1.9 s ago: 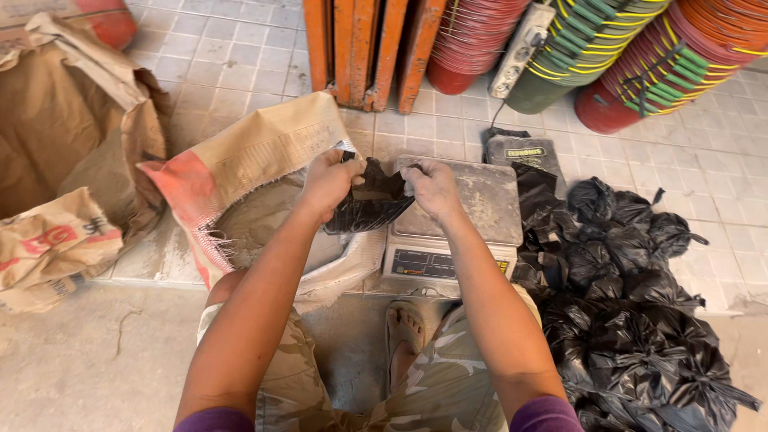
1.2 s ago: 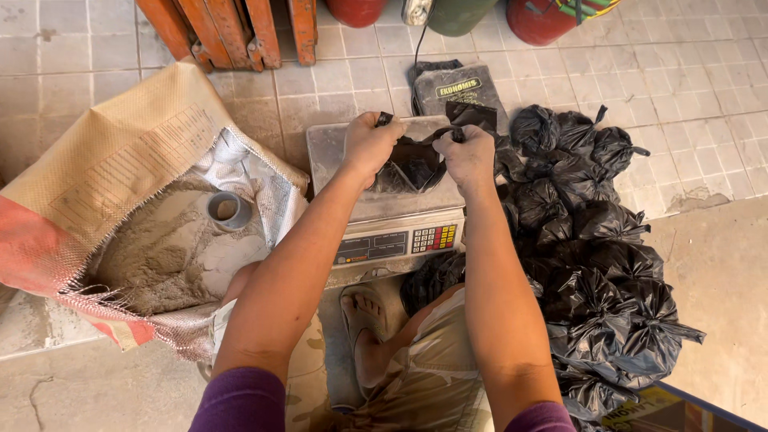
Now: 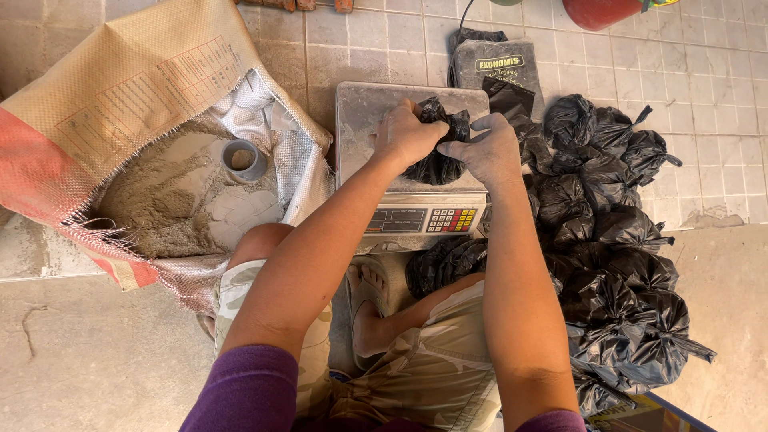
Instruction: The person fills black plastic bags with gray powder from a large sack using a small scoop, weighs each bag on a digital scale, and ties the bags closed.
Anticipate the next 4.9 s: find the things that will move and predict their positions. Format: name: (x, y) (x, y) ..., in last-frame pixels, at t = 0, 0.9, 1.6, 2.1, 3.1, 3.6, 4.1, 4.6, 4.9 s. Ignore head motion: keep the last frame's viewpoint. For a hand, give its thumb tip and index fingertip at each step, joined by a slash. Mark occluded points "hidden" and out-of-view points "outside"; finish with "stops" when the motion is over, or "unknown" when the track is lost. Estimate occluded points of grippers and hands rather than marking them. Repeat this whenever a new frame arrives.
black plastic bag: (438, 149) (249, 211) (210, 225) (208, 238) (204, 238) (213, 234) (218, 235) (259, 195) (383, 161)
small gray scoop cup: (244, 160) hidden (228, 169) (206, 190) (233, 182) (233, 169) (243, 168) stops
left hand: (441, 124)/(423, 116) (209, 175)/(216, 181) (192, 243)/(195, 236) (180, 233)/(186, 224) (180, 238)/(188, 229) (197, 240)/(198, 227) (194, 231)/(195, 225) (215, 204)/(221, 196) (353, 104)/(349, 90)
right hand: (442, 150)/(473, 130) (275, 169)/(282, 164) (216, 192)/(231, 145) (221, 220)/(174, 172) (227, 221)/(207, 169) (215, 195)/(240, 155) (236, 221)/(249, 224) (286, 150)/(295, 165) (434, 113)/(438, 129)

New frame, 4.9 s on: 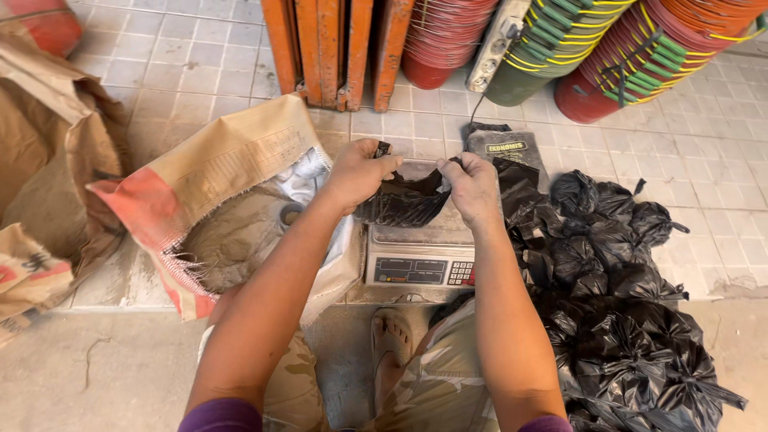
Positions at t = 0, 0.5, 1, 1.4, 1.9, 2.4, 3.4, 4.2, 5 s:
black plastic bag: (406, 198) (454, 201) (457, 197) (460, 195) (461, 193) (459, 192) (458, 198) (455, 200) (453, 208)
left hand: (385, 155)/(381, 148) (446, 176)/(440, 171) (452, 181)/(442, 178) (452, 177)/(439, 170) (464, 180)/(435, 158) (461, 178)/(435, 160) (458, 177)/(439, 169) (464, 175)/(464, 168) (452, 179)/(446, 174)
right hand: (443, 164)/(446, 175) (479, 184)/(485, 191) (465, 188)/(494, 181) (470, 175)/(505, 173) (498, 169)/(524, 170) (491, 170)/(517, 170) (472, 184)/(491, 181) (467, 178)/(472, 170) (457, 180)/(461, 180)

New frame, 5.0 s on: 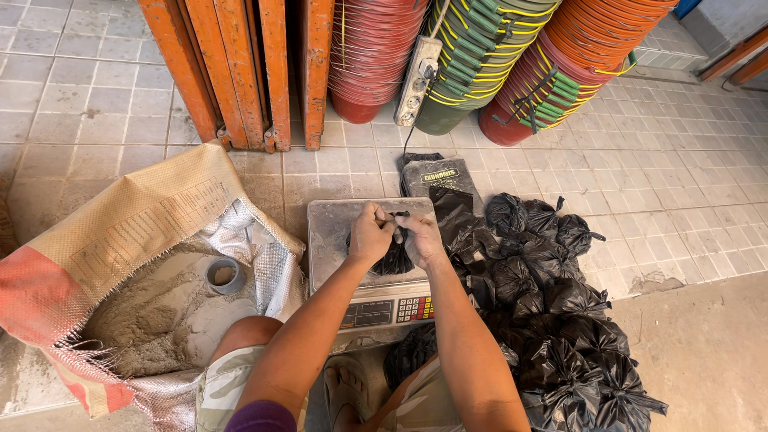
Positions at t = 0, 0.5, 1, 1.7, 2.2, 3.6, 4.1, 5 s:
black plastic bag: (392, 250) (390, 255) (382, 252) (392, 249) (391, 257) (390, 256) (381, 250) (422, 266)
left hand: (388, 222)/(382, 218) (385, 232)/(393, 223) (394, 220)/(395, 215) (390, 221)/(391, 220) (407, 225)/(410, 222) (396, 224)/(397, 227) (366, 214)/(360, 219) (418, 249)/(420, 244)
right hand: (395, 221)/(398, 221) (396, 234)/(392, 231) (394, 226)/(393, 227) (419, 227)/(431, 229) (396, 235)/(393, 232) (403, 236)/(405, 236) (396, 261)/(397, 259) (431, 255)/(430, 248)

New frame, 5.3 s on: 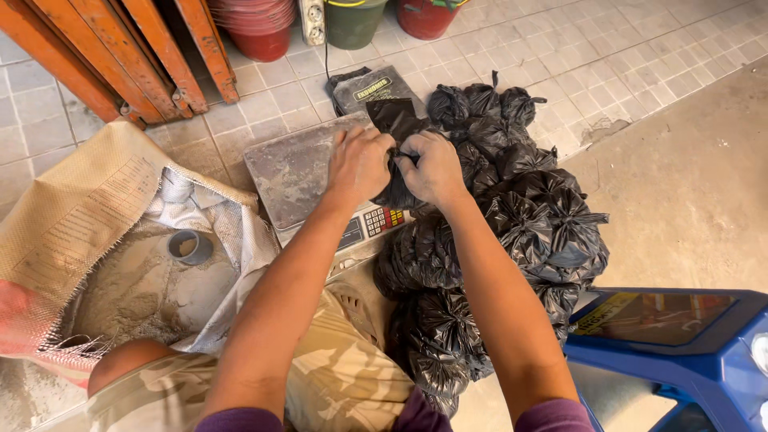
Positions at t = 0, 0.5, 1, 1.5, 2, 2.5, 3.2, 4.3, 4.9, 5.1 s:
black plastic bag: (396, 185) (461, 272) (483, 320) (483, 324) (476, 322) (472, 322) (482, 320) hidden hidden hidden
left hand: (386, 153)/(392, 150) (457, 243)/(462, 242) (477, 307)/(483, 299) (469, 318)/(482, 307) (464, 315)/(473, 309) (463, 312)/(465, 302) (478, 307)/(477, 298) (434, 178)/(448, 162) (407, 172)/(412, 156) (401, 174)/(404, 157)
right hand: (401, 161)/(403, 158) (472, 252)/(477, 250) (493, 315)/(492, 309) (481, 327)/(489, 307) (477, 322)/(482, 307) (472, 303)/(471, 293) (484, 293)/(487, 289) (452, 167)/(454, 159) (438, 175)/(439, 173) (440, 176)/(438, 181)

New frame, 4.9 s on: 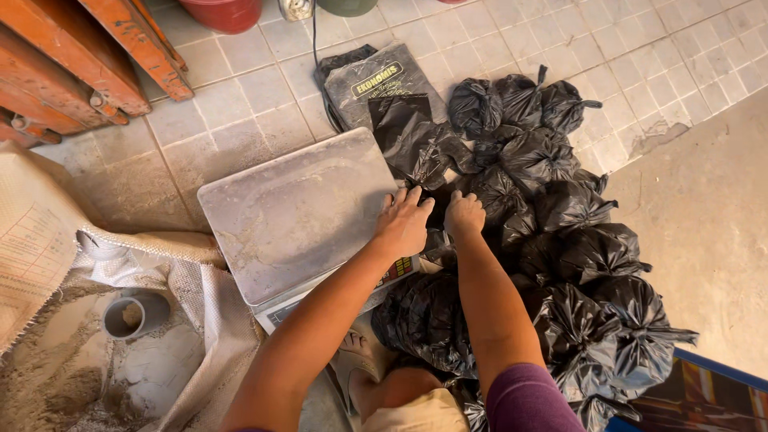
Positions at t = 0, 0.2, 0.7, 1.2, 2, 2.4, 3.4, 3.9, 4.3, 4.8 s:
black plastic bag: (439, 204) (433, 210) (454, 219) (455, 228) (232, 296) (135, 357) outside outside outside outside
left hand: (421, 227)/(429, 201) (413, 229)/(418, 203) (413, 237)/(416, 210) (406, 248)/(407, 226) (202, 340)/(183, 279) (40, 373)/(63, 360) outside outside outside outside
right hand: (456, 207)/(457, 200) (459, 205)/(454, 207) (482, 206)/(489, 205) (510, 209)/(509, 202) (241, 262)/(248, 258) (104, 320)/(124, 305) outside outside outside outside

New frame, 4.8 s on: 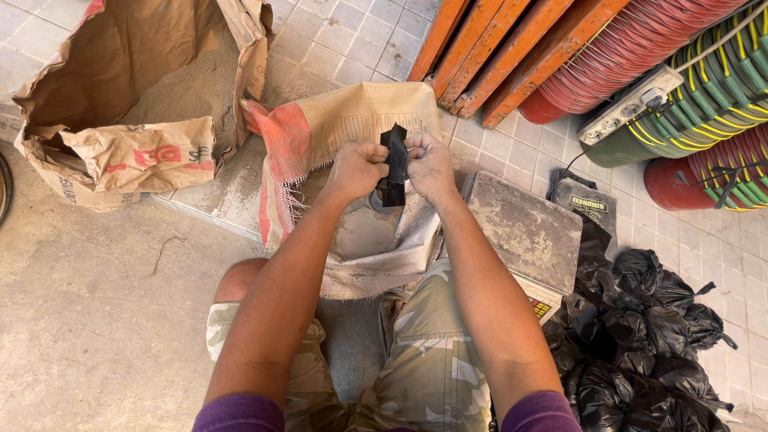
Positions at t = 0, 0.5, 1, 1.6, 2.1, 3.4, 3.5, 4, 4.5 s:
black plastic bag: (394, 166) (387, 172) (385, 184) (396, 200) (380, 168) (348, 146) (348, 143) (361, 141) (344, 151)
small gray scoop cup: (382, 202) (382, 202) hidden hidden hidden (357, 205) (354, 205) hidden hidden
left hand: (393, 172)/(394, 155) (374, 154)/(367, 153) (356, 150)/(353, 150) (406, 191)/(399, 185) (341, 166)/(355, 158) (323, 132)/(321, 114) (323, 129)/(321, 111) (335, 131)/(328, 112) (325, 134)/(322, 117)
right hand: (398, 162)/(402, 148) (423, 172)/(416, 168) (405, 181)/(406, 151) (408, 165)/(416, 160) (393, 181)/(398, 172) (347, 195)/(354, 200) (344, 199)/(357, 204) (345, 161)/(350, 160) (339, 183)/(323, 173)

